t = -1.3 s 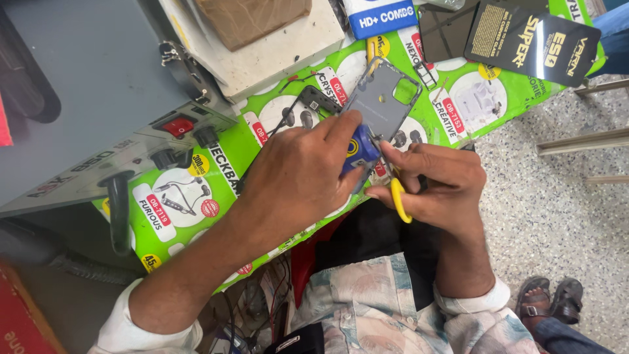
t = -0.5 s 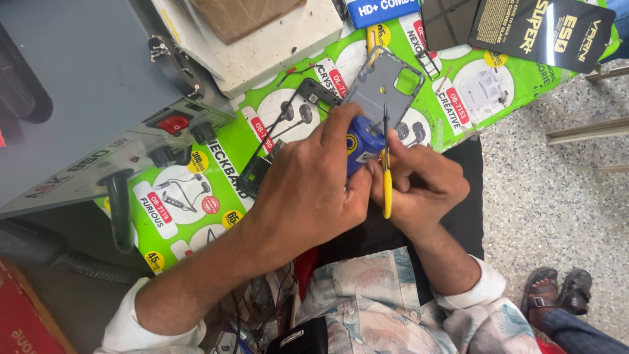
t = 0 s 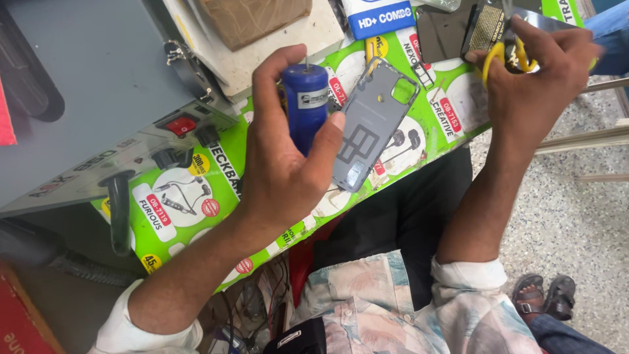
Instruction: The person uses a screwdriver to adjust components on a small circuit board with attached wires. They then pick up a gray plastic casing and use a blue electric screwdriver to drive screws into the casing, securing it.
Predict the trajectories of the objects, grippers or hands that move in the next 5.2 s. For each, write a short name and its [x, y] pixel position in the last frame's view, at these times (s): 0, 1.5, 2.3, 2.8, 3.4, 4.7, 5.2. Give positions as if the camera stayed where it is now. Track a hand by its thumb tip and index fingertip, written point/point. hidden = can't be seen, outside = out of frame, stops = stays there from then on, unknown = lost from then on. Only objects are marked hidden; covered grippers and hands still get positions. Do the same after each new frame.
gray phone back cover: [371, 124] [372, 123] [351, 60] [343, 60] [334, 53] [343, 59] [341, 60]
blue electric screwdriver: [306, 106] [464, 115] [339, 166] [335, 155] [340, 149] [336, 155] [337, 155]
yellow-handled scissors: [508, 41] [467, 40] stops
left hand: [337, 119]/[300, 63] [346, 152]/[328, 130] [306, 100]/[275, 84] [292, 94]/[278, 77] [275, 83]/[274, 78] [273, 85]/[280, 88] [267, 84]/[275, 88]
right hand: [479, 53]/[519, 19] [493, 105]/[446, 60] [334, 177]/[318, 142] [328, 162]/[318, 130] [331, 156]/[322, 120] [333, 164]/[323, 130] [332, 167]/[321, 133]

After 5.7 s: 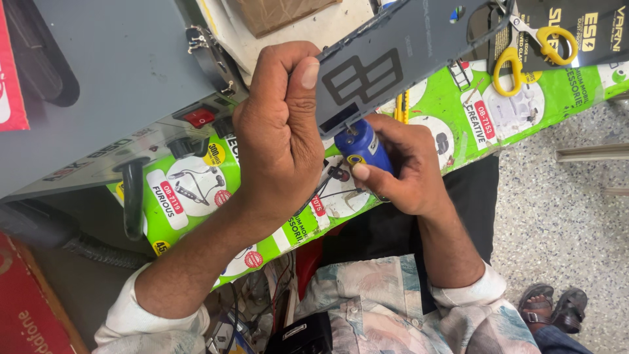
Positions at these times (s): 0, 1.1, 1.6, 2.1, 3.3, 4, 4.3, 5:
gray phone back cover: [398, 54] [391, 51] [388, 49] [390, 49] [388, 60] [390, 64] [393, 67] [390, 71]
blue electric screwdriver: [366, 157] [369, 153] [371, 151] [371, 151] [388, 146] [398, 141] stops
right hand: [361, 167]/[352, 131] [363, 166]/[353, 131] [366, 163]/[356, 125] [366, 164]/[356, 123] [385, 149]/[372, 116] [397, 141]/[381, 113] [400, 142]/[386, 110] [401, 145]/[386, 112]

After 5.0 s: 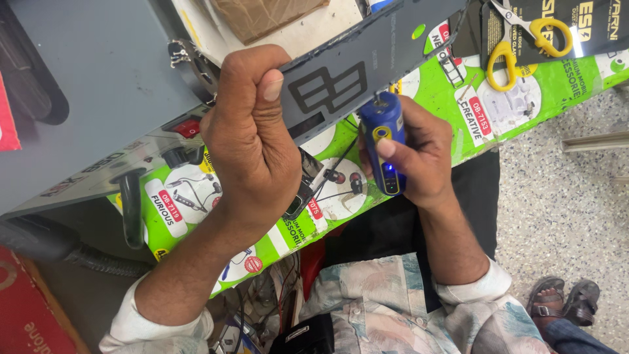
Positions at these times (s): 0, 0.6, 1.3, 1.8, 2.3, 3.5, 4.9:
blue electric screwdriver: [384, 144] [388, 140] [394, 137] [400, 134] [413, 127] [411, 131] [419, 124]
left hand: [268, 75]/[285, 77] [273, 80]/[286, 82] [274, 80]/[287, 83] [277, 82]/[288, 81] [266, 76]/[282, 80] [258, 78]/[275, 81] [273, 88]/[281, 87]
right hand: [385, 143]/[370, 111] [384, 143]/[370, 110] [394, 136]/[379, 105] [405, 131]/[385, 106] [417, 126]/[396, 101] [414, 134]/[397, 107] [421, 121]/[402, 100]

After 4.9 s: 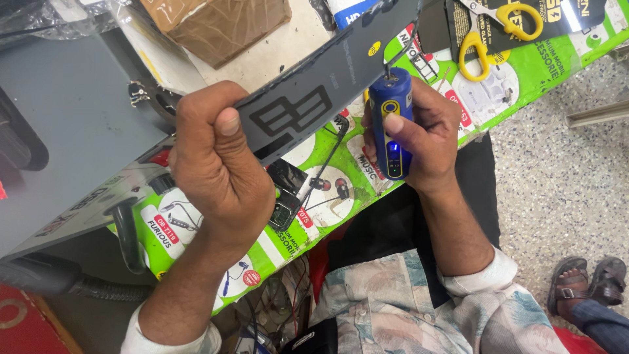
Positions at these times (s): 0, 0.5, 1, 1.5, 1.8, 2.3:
gray phone back cover: [316, 92] [316, 94] [329, 107] [336, 108] [327, 134] [246, 86]
blue electric screwdriver: [392, 123] [396, 123] [443, 104] [443, 106] [435, 121] [365, 137]
left hand: [226, 110]/[241, 106] [222, 108]/[240, 106] [232, 100]/[248, 105] [252, 127]/[250, 75] [374, 188]/[370, 126] [299, 102]/[307, 107]
right hand: [391, 121]/[374, 101] [397, 119]/[378, 101] [431, 96]/[440, 63] [415, 90]/[447, 68] [403, 115]/[434, 93] [353, 149]/[349, 100]

